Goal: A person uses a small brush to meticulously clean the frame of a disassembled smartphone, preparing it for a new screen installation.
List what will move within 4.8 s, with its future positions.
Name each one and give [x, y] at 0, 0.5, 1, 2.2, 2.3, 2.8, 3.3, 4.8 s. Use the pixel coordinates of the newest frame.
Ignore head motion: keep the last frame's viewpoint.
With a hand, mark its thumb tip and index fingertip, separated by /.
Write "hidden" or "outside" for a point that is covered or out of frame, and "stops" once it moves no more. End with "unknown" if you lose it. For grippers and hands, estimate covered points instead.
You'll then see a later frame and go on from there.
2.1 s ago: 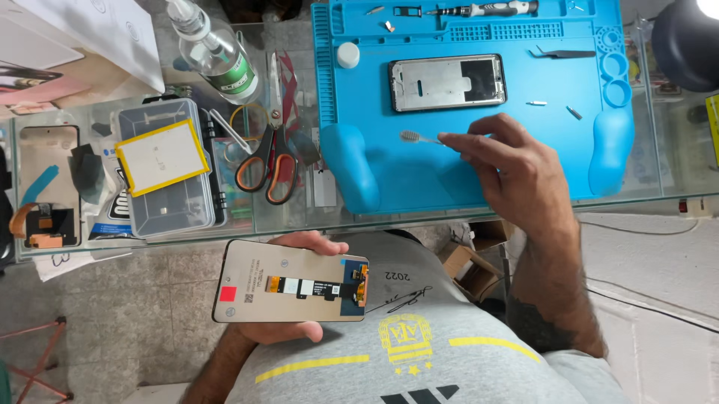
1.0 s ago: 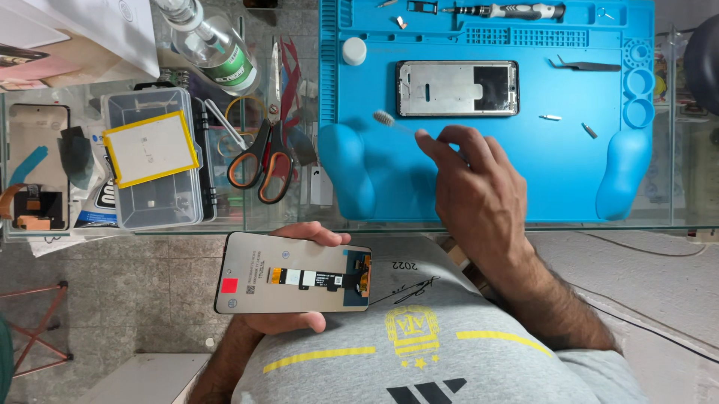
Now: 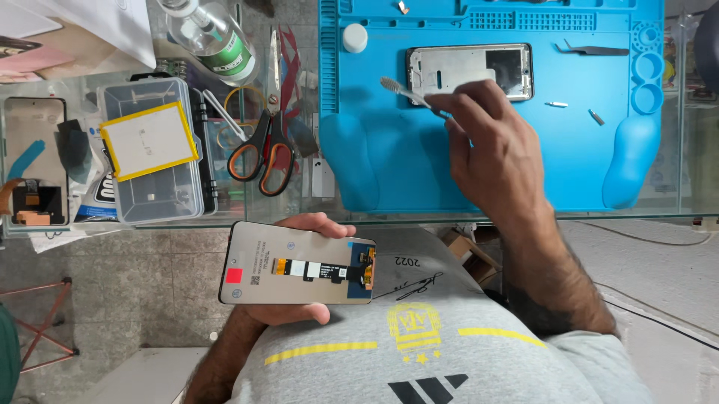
blue and clear toothbrush: [429, 105] [438, 160] [437, 206] [445, 212] [436, 240] [480, 175] [405, 265] [549, 169]
phone screen with flex cable: [298, 266] [294, 266] [296, 265] [303, 280] [301, 283] [297, 290] [280, 298] [271, 302]
left hand: [321, 321]/[320, 227] [318, 323]/[317, 228] [321, 322]/[322, 227] [325, 337]/[333, 245] [324, 338]/[328, 245] [317, 348]/[326, 252] [297, 356]/[317, 266] [285, 362]/[306, 267]
right hand: [449, 125]/[431, 105] [468, 169]/[433, 159] [473, 209]/[431, 205] [479, 228]/[443, 217] [476, 247]/[442, 244] [501, 193]/[483, 177] [438, 280]/[406, 268] [560, 198]/[552, 170]

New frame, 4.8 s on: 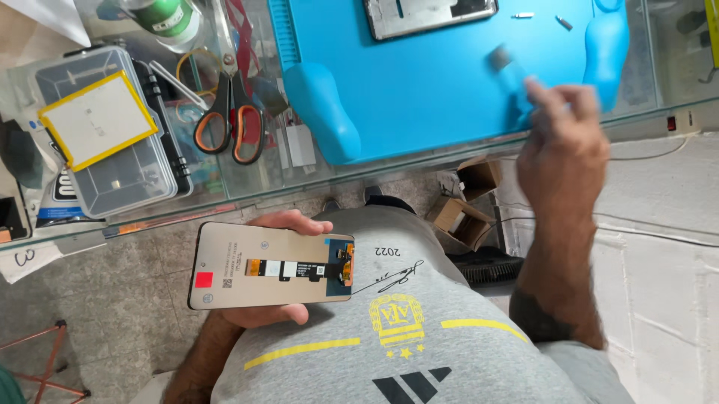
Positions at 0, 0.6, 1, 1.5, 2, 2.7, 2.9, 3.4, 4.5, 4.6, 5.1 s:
blue and clear toothbrush: [528, 88] [451, 156] [484, 128] [577, 82] [471, 124] [493, 85] [444, 155] [512, 68] [425, 142] [451, 98] [428, 129]
phone screen with flex cable: [272, 266] [322, 233] [337, 228] [341, 227] [339, 231] [325, 241] [323, 238] [318, 237] stops
left hand: [299, 322]/[301, 226] [355, 284]/[348, 195] [372, 278]/[363, 194] [373, 276]/[364, 193] [371, 282]/[360, 195] [358, 291]/[352, 205] [358, 290]/[355, 205] [349, 289]/[345, 201] stops
right hand: [544, 115]/[531, 88] [497, 174]/[455, 158] [512, 148]/[492, 126] [592, 125]/[581, 80] [506, 148]/[473, 122] [522, 111]/[500, 84] [484, 169]/[442, 155] [544, 99]/[516, 71] [472, 149]/[423, 144] [493, 113]/[451, 101] [465, 148]/[427, 133]

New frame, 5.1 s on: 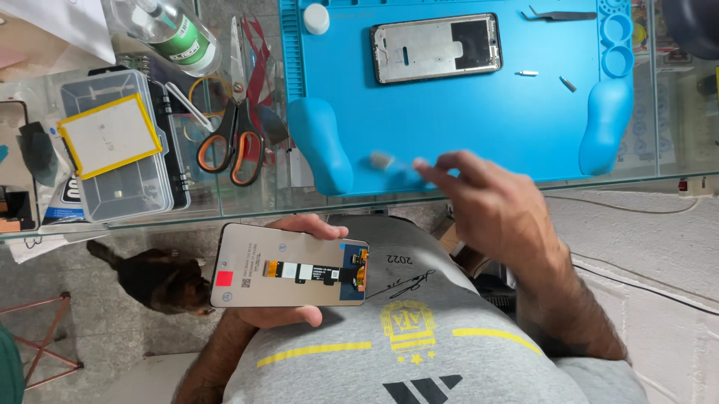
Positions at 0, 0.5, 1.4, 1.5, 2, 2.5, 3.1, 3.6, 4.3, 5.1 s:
blue and clear toothbrush: [420, 168] [446, 144] [462, 123] [430, 143] [406, 221] [446, 253] [672, 128] [664, 80] [666, 84] [670, 82]
phone screen with flex cable: [290, 268] [284, 265] [281, 268] [283, 268] [283, 272] [304, 276] [363, 286] [463, 278] [397, 222] [429, 190]
left hand: [314, 323]/[320, 233] [308, 321]/[313, 229] [304, 323]/[313, 236] [307, 321]/[316, 236] [305, 326]/[313, 237] [311, 332]/[331, 242] [381, 336]/[370, 244] [496, 324]/[462, 239] [423, 276]/[421, 185] [473, 238]/[454, 132]
right hand: [455, 191]/[418, 172] [501, 160]/[447, 151] [505, 133]/[459, 124] [467, 165]/[428, 145] [449, 228]/[409, 221] [443, 268]/[442, 248] [679, 157]/[701, 127] [703, 124]/[686, 89] [654, 119]/[649, 103] [462, 244]/[464, 147]

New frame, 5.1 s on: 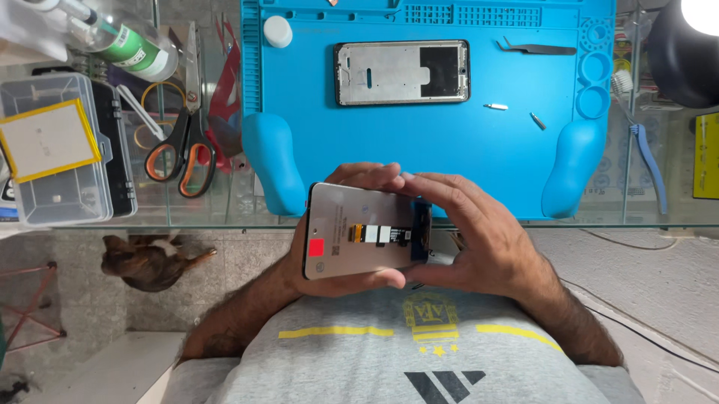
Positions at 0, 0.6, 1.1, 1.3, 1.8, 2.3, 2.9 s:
phone screen with flex cable: [366, 232] [463, 167] [489, 158] [494, 156] [500, 159] [494, 159] [493, 149]
black and silver phone frame: [402, 73] [402, 73] [399, 71] [399, 72] [376, 110] [374, 118] [389, 135]
left hand: [398, 290]/[392, 178] [398, 212]/[383, 120] [376, 121]/[381, 33] [375, 120]/[375, 52] [381, 160]/[338, 76] [403, 163]/[330, 110] [417, 173]/[369, 113]
right hand: [401, 286]/[409, 190] [484, 213]/[521, 154] [506, 203]/[552, 152] [507, 203]/[554, 151] [508, 208]/[555, 151] [503, 208]/[551, 149] [502, 201]/[552, 147]

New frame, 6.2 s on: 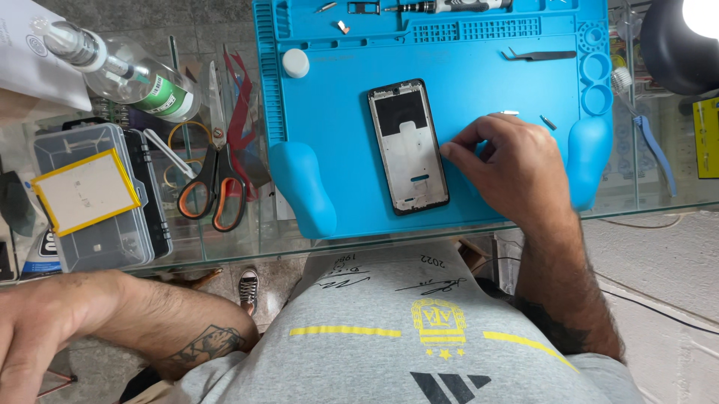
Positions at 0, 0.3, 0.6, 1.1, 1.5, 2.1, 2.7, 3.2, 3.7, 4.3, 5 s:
phone screen with flex cable: hidden hidden hidden hidden outside outside [196, 233] [404, 207] [422, 207] [425, 213] [416, 337]
black and silver phone frame: [408, 147] [408, 147] [408, 147] [408, 147] [408, 147] [420, 136] [427, 145] stops
right hand: [447, 155]/[464, 157] [515, 158]/[533, 170] [525, 166]/[539, 180] [530, 168]/[548, 190] [378, 190]/[446, 92] [439, 178]/[435, 125] [446, 184]/[446, 166] [477, 259]/[466, 160] [488, 247]/[479, 164] [483, 254]/[479, 168] [509, 281]/[417, 299]

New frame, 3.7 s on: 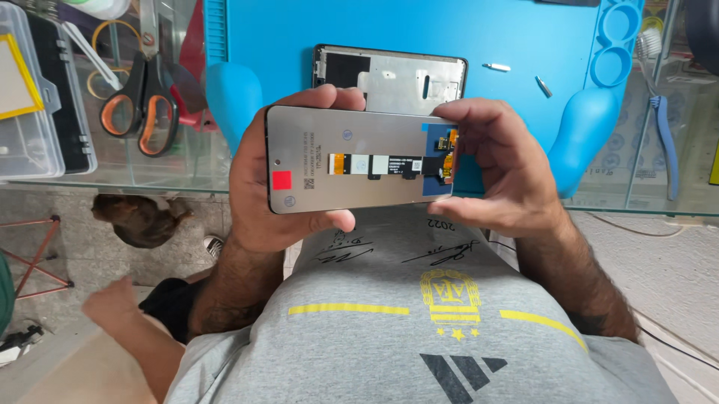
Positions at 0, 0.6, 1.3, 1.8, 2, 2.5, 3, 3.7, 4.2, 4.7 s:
phone screen with flex cable: [362, 160] [362, 168] [290, 303] [322, 241] [337, 186] [348, 139] [437, 32] [499, 24] [542, 27] [518, 5]
black and silver phone frame: [390, 82] [390, 82] [390, 82] [390, 82] [390, 82] [390, 82] [390, 82] [390, 82] [398, 98] [400, 91]
left hand: [351, 234]/[324, 106] [320, 237]/[294, 107] [234, 359]/[342, 316] [249, 307]/[352, 272] [263, 249]/[373, 187] [270, 187]/[365, 105] [332, 119]/outside [354, 120]/[372, 22] [372, 146]/[385, 90] [377, 125]/[393, 72]
right hand: [436, 220]/[447, 122] [430, 227]/[445, 127] [422, 259]/[333, 263] [455, 237]/[374, 234] [469, 162]/[402, 186] [463, 153]/[393, 178] [495, 130]/[434, 57] [515, 138]/outside [522, 137]/outside [516, 128]/outside

